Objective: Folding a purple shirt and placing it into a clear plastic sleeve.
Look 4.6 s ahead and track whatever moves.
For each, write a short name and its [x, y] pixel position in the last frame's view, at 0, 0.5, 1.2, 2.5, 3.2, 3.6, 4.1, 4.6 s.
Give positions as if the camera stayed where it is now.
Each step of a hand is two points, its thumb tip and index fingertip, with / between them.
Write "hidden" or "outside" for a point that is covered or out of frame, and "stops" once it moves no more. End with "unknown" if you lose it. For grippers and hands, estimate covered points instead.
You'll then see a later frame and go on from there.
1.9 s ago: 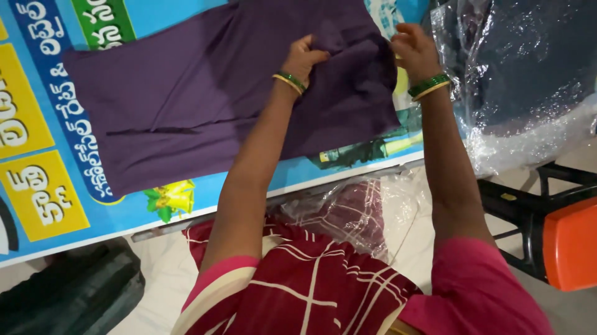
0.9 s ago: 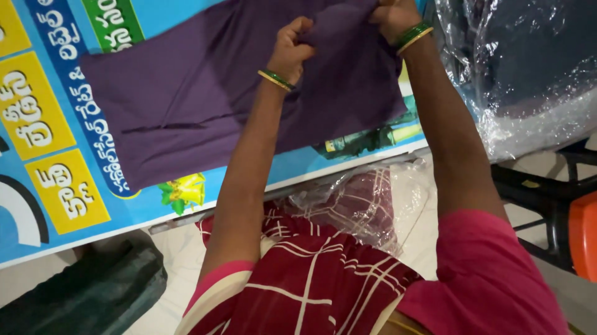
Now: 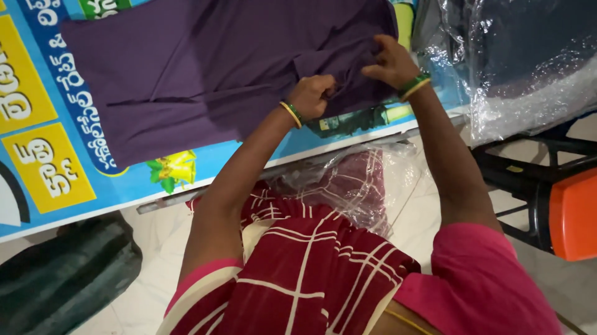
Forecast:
purple shirt: [233, 63] [231, 60] [232, 66] [246, 57] [210, 55] [209, 42] [218, 49] [211, 46]
left hand: [321, 97]/[328, 90] [328, 113]/[337, 105] [327, 102]/[327, 93] [200, 97]/[192, 89] [113, 113]/[106, 109] [113, 122]/[107, 118] [123, 128]/[119, 127] [113, 125]/[107, 125]
right hand: [366, 72]/[372, 45] [392, 98]/[390, 92] [386, 84]/[386, 76] [346, 65]/[349, 39] [144, 113]/[129, 98] [133, 101]/[129, 97] [120, 79]/[94, 68] [112, 69]/[87, 50]

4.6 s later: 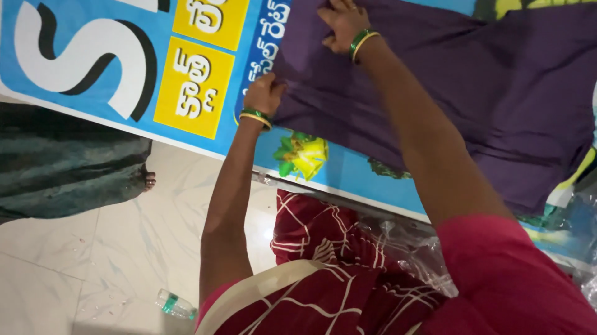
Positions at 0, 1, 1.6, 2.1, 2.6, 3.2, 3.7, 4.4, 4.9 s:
purple shirt: [443, 88] [427, 97] [433, 114] [444, 97] [435, 98] [430, 133] [423, 117] [451, 134] [446, 141]
left hand: [285, 86]/[279, 81] [284, 68]/[271, 63] [313, 128]/[302, 97] [324, 40]/[313, 11] outside [294, 82]/[304, 71] [285, 85]/[296, 71] [288, 105]/[295, 99] [285, 86]/[293, 80]
right hand: [325, 35]/[321, 3] [437, 117]/[439, 117] [459, 167]/[487, 147] [552, 122]/[587, 113] outside [541, 218]/[547, 213] [505, 160]/[531, 147] [549, 239]/[573, 236] [541, 249]/[552, 246]

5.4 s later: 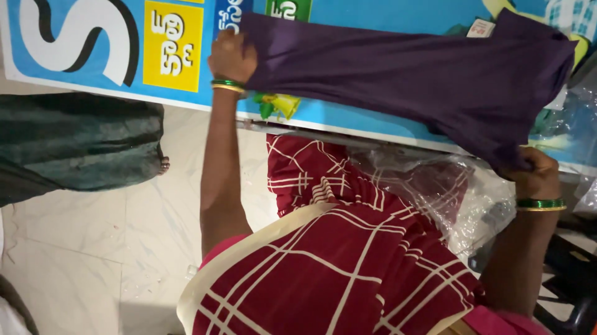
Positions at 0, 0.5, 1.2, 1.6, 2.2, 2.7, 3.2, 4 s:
purple shirt: [410, 77] [404, 75] [398, 70] [400, 67] [401, 59] [404, 48] [390, 38] [362, 54]
left hand: [255, 56]/[252, 43] [271, 46]/[263, 21] [307, 85]/[304, 55] [302, 87]/[296, 87] [344, 60]/[329, 25] [507, 110]/[509, 80] [474, 129]/[488, 109] [474, 13]/outside
right hand: [507, 169]/[513, 163] [494, 179]/[490, 172] [499, 174]/[491, 162] [502, 172]/[494, 161] [531, 151]/[529, 135] [569, 49]/[552, 32] [527, 25]/[520, 28] [519, 17]/[517, 5]

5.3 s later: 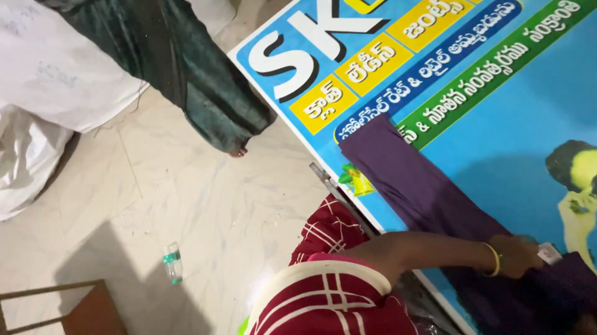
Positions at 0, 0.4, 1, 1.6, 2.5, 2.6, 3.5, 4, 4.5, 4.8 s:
purple shirt: [448, 216] [458, 210] [464, 231] [458, 233] [492, 251] [489, 250] [485, 249] [491, 260] [514, 273] [511, 274]
left hand: [523, 270]/[535, 269] [537, 270]/[554, 270] [494, 285]/[502, 279] [507, 307]/[536, 282] [426, 160]/[431, 135] [414, 157]/[423, 138] [406, 148]/[403, 138] [444, 157]/[458, 133] [451, 198]/[454, 193] [408, 197]/[411, 192]

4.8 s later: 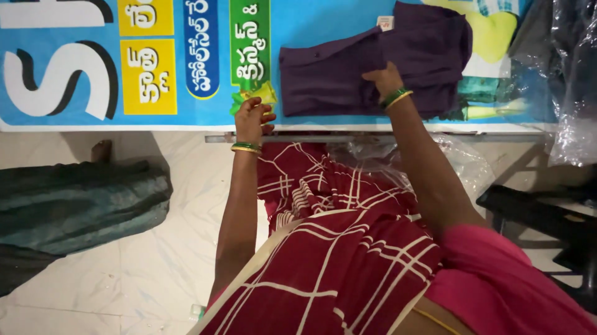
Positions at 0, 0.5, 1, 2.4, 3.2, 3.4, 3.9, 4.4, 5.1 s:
purple shirt: [375, 71] [370, 64] [372, 64] [375, 62] [374, 67] [396, 28] [367, 40] [359, 43] [359, 40]
left hand: [261, 104]/[260, 97] [286, 80]/[271, 67] [288, 81]/[278, 76] [371, 85]/[367, 61] [366, 106]/[360, 76] [367, 86]/[356, 61] [310, 59]/[324, 65] [330, 60]/[318, 52] [326, 62]/[309, 42]
right hand: [363, 73]/[374, 63] [372, 70]/[374, 55] [366, 66]/[366, 51] [408, 54]/[407, 44] [401, 57]/[408, 48] [424, 5]/outside [316, 83]/[315, 72] [358, 93]/[361, 64] [426, 50]/[434, 23]

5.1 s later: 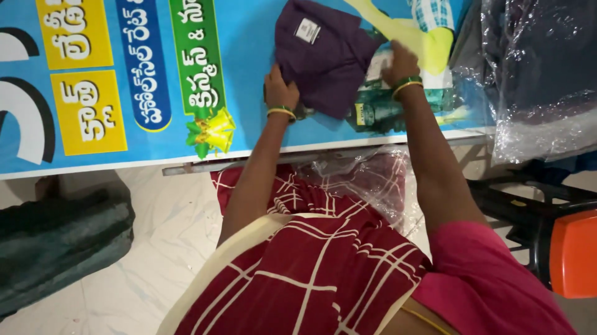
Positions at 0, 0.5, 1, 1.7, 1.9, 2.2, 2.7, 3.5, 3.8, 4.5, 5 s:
purple shirt: [324, 58] [319, 53] [316, 58] [306, 70] [309, 65] [310, 63] [317, 66] [308, 74] [317, 75] [319, 75] [313, 61]
left hand: [293, 81]/[275, 62] [335, 86]/[338, 60] [322, 85]/[322, 78] [330, 80]/[333, 77] [337, 72]/[337, 64] [331, 75]/[333, 58] [329, 86]/[329, 62] [303, 73]/[297, 69] [280, 62]/[276, 48] [300, 95]/[297, 80] [321, 120]/[327, 112]
right hand: [388, 64]/[392, 39] [395, 84]/[394, 74] [377, 101]/[380, 85] [343, 35]/[348, 34] [324, 42]/[333, 40] [316, 64]/[326, 56] [323, 63]/[328, 59] [315, 72]/[308, 62] [312, 76]/[304, 68] [330, 74]/[324, 66] [371, 120]/[381, 111]

